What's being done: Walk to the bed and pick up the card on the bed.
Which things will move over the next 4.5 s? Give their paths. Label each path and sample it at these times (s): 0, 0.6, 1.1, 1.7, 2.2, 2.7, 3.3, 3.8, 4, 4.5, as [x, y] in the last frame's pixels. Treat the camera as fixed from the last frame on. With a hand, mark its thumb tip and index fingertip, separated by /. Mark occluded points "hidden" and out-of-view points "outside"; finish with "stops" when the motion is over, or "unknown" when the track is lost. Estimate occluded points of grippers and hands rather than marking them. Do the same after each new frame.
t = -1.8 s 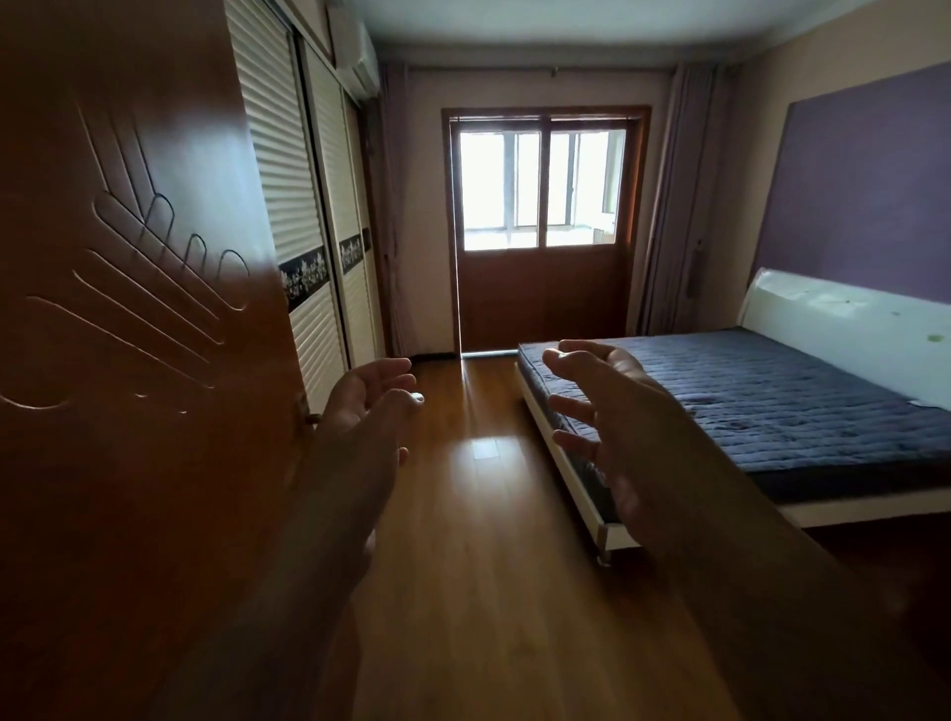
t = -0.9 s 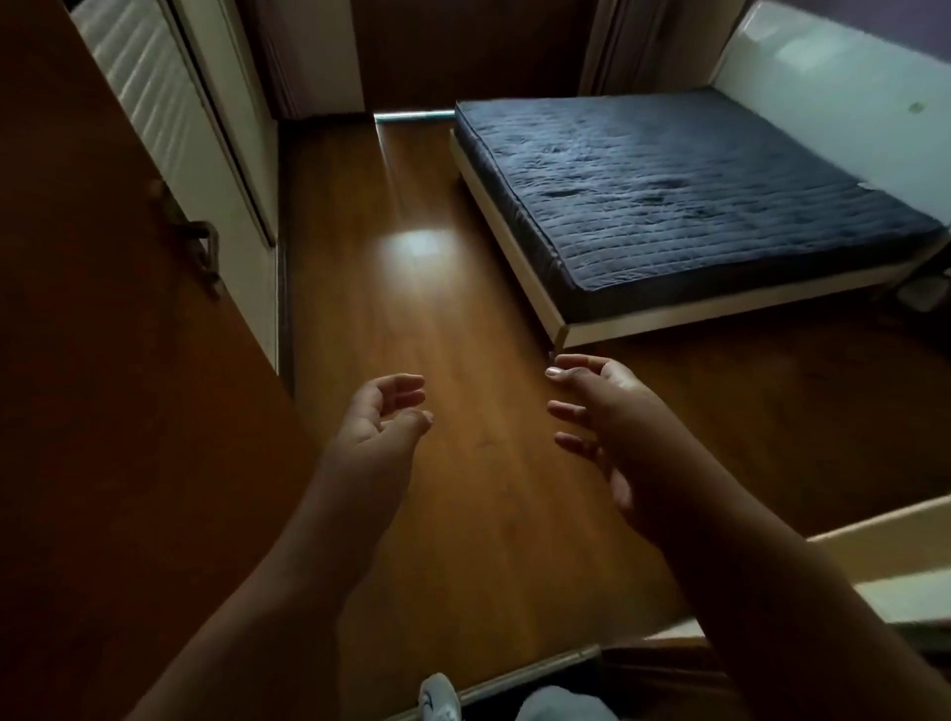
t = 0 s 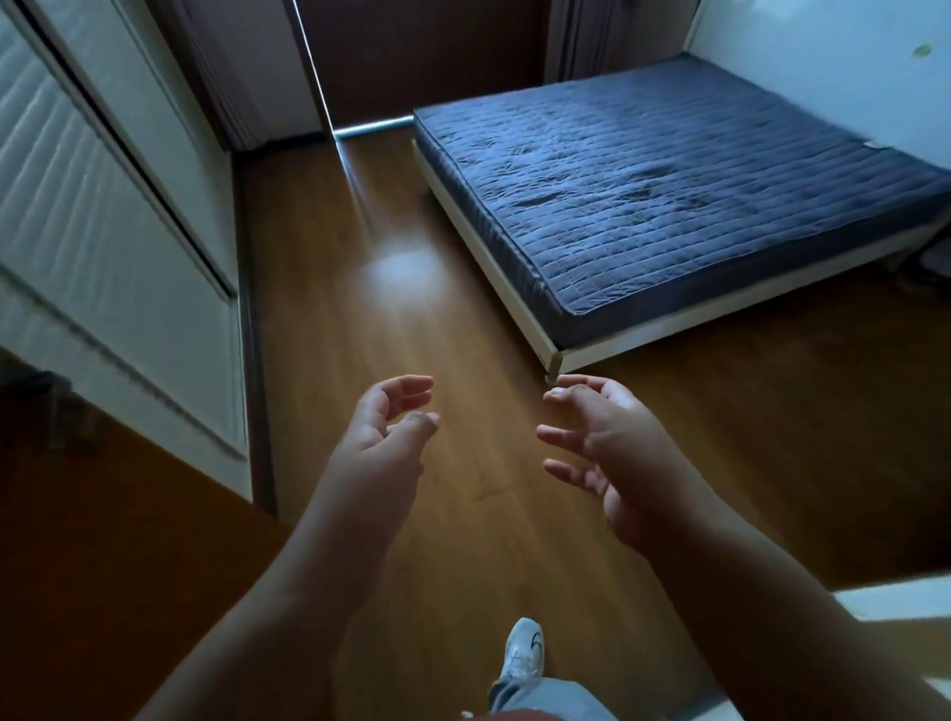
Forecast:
left hand: [433, 406]/[432, 374] [553, 258]/[560, 239] [606, 156]/[620, 142] [750, 147]/[767, 138] [886, 111]/[904, 101] outside outside outside outside outside
right hand: [559, 389]/[555, 378] [640, 271]/[639, 264] [675, 181]/[680, 183] [817, 177]/[822, 181] outside outside outside outside outside outside

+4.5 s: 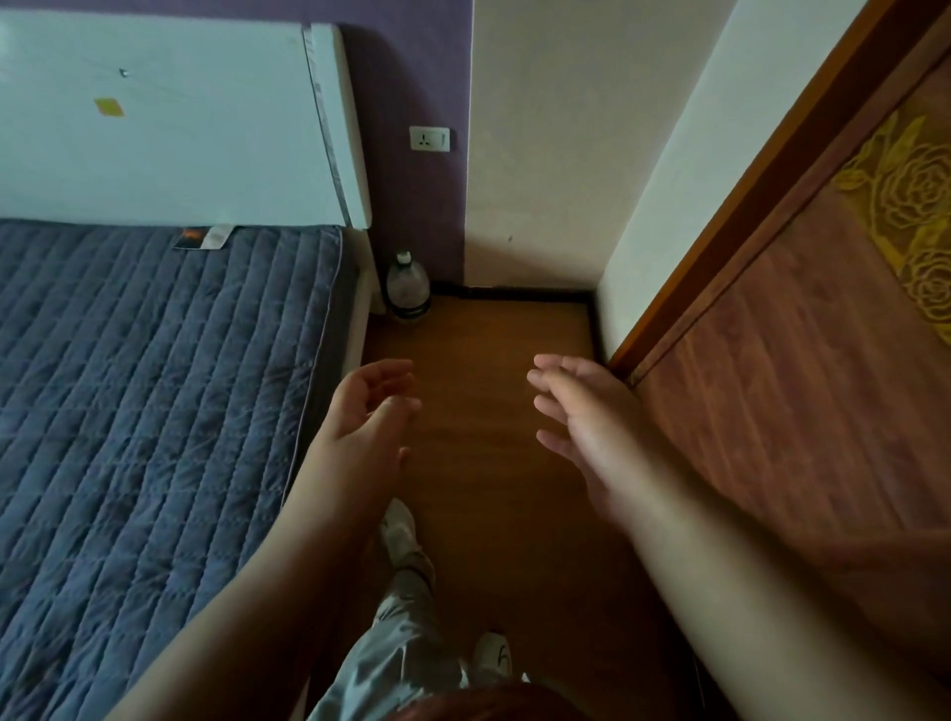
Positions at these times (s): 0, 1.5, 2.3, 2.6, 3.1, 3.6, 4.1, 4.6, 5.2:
black, red and white card: [204, 238] [204, 238] [204, 238] [204, 238] [204, 238] [204, 238] [204, 238] [187, 227] [131, 162]
left hand: [410, 390]/[411, 353] [179, 62]/[169, 50] [82, 97]/[67, 85] [66, 122]/[54, 116] [87, 161]/[79, 165] [121, 196]/[116, 196] [129, 203]/[125, 203] [124, 196]/[116, 195] [66, 114]/[44, 111]
right hand: [535, 369]/[533, 352] [236, 37]/[233, 41] [138, 64]/[138, 66] [118, 94]/[119, 104] [161, 190]/[174, 200] [207, 240]/[211, 241] [224, 251]/[223, 244] [191, 242]/[190, 234] [128, 133]/[113, 130]

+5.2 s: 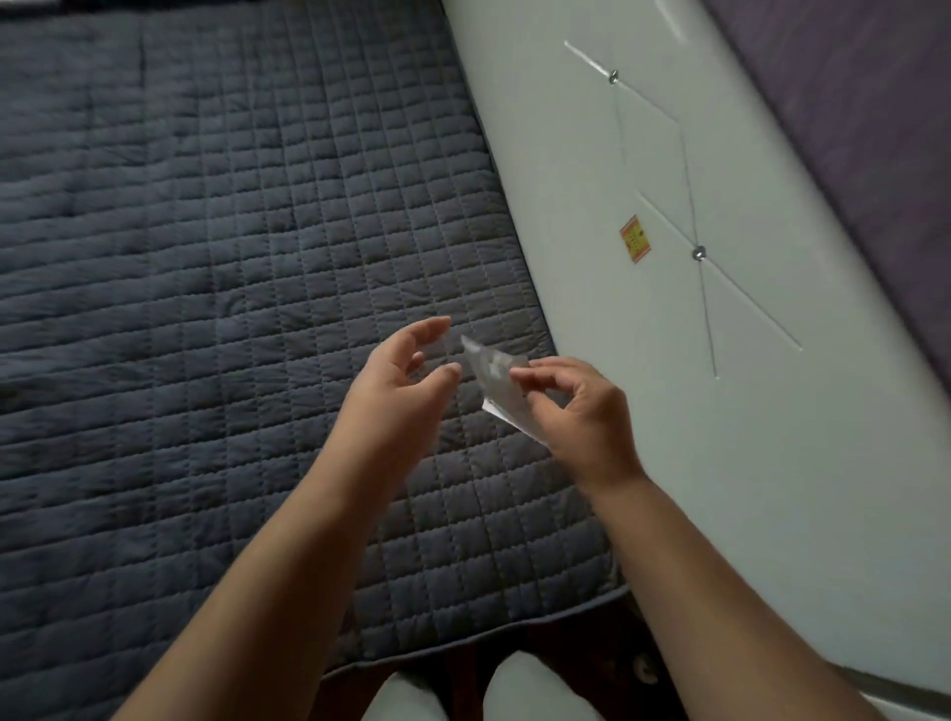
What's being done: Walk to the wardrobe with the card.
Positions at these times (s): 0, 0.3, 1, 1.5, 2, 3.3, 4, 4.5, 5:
black, red and white card: [502, 389] [500, 414] [372, 394] [306, 476] outside hidden hidden hidden hidden
left hand: [457, 362]/[452, 316] [485, 442]/[491, 382] [134, 442]/[170, 346] outside outside unknown
right hand: [531, 392]/[522, 372] [543, 413]/[562, 333] [422, 554]/[460, 504] [221, 628]/[278, 631] outside unknown

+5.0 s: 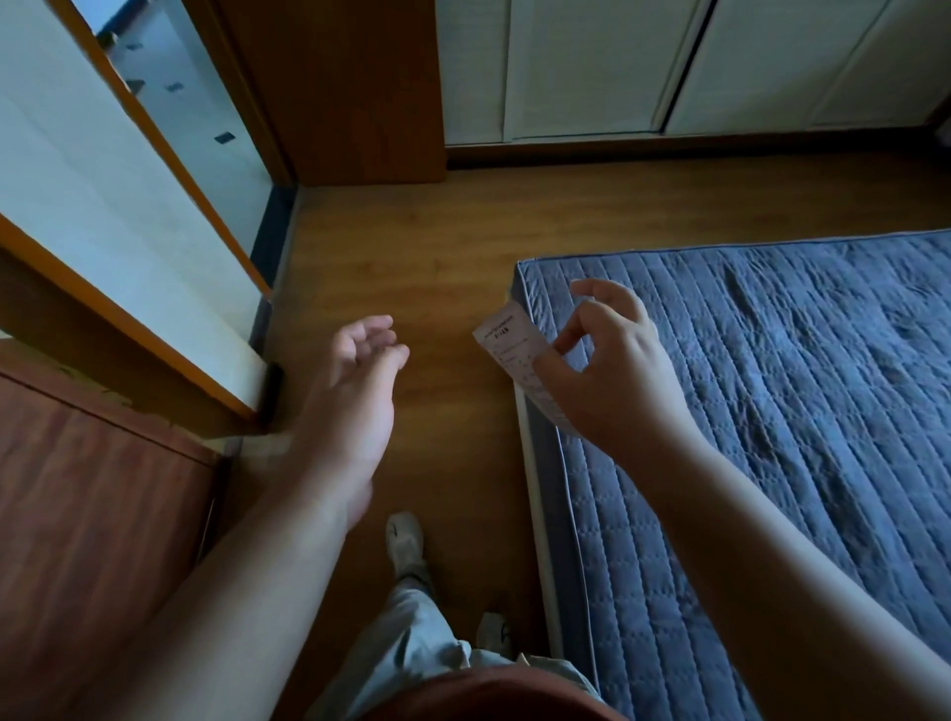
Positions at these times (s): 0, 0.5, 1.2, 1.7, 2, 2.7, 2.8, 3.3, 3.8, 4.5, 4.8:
black, red and white card: [525, 364] [448, 199] [444, 83] outside outside outside outside outside outside outside outside
left hand: [392, 333]/[389, 310] [353, 169]/[354, 159] [370, 51]/[370, 50] outside outside outside outside outside outside outside outside
right hand: [532, 349]/[558, 357] [455, 184]/[475, 190] [452, 77]/[459, 73] outside outside outside outside outside outside outside outside

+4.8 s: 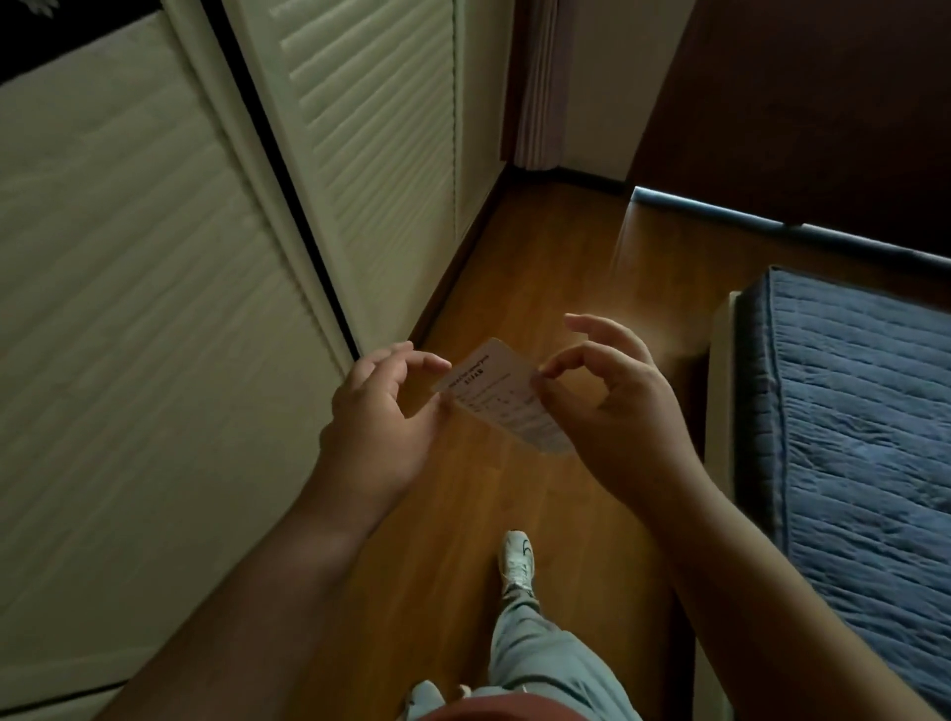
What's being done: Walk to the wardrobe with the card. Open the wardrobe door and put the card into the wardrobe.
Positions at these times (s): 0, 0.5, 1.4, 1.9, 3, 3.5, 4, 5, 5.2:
black, red and white card: [505, 394] [498, 139] [295, 66] [269, 37] [310, 14] outside outside outside outside
white sliding wardrobe door with black floral band: [379, 126] [379, 126] [379, 126] outside outside outside outside outside outside
left hand: [466, 389]/[453, 369] [469, 193]/[450, 215] [285, 124]/[281, 114] [256, 88]/[255, 86] [297, 68]/[295, 59] [341, 20]/[339, 23] [371, 12]/[369, 14] outside outside
right hand: [534, 383]/[536, 382] [507, 204]/[502, 201] [292, 48]/outside [249, 27]/outside outside outside outside outside outside

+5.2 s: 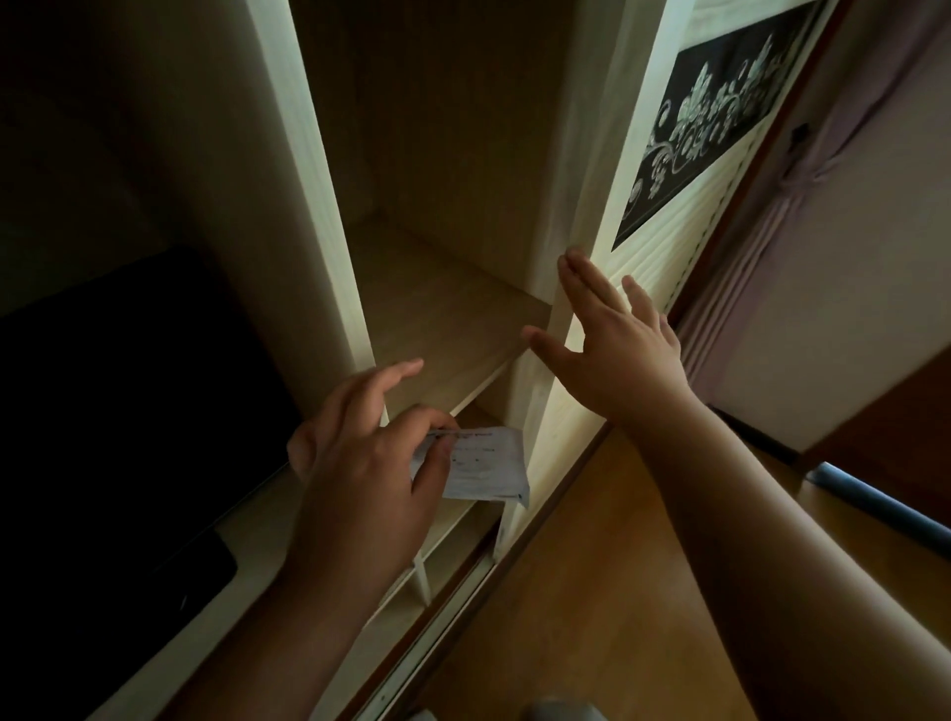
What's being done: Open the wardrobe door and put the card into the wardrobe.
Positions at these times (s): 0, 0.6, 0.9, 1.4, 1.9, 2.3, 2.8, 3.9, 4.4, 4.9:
black, red and white card: [474, 464] [554, 390] [563, 376] [558, 395] [543, 417] [515, 446] [463, 478] [425, 474] [425, 474] hidden
white sliding wardrobe door with black floral band: [706, 134] [746, 107] [634, 292] stops
left hand: [452, 446]/[454, 444] [500, 388]/[503, 389] [510, 376]/[507, 371] [521, 422]/[514, 415] [521, 470]/[525, 463] [512, 486]/[482, 455] [454, 470]/[449, 457] [432, 466]/[428, 453] [451, 432]/[446, 421] [560, 303]/[557, 282]
right hand: [527, 326]/[565, 251] [578, 286]/[594, 229] [573, 375]/[554, 355] [556, 412]/[550, 401] [533, 441]/[534, 449] [528, 465]/[529, 472] [478, 488]/[474, 492] [426, 492]/[443, 474] [513, 444]/[509, 436] [711, 305]/[684, 296]

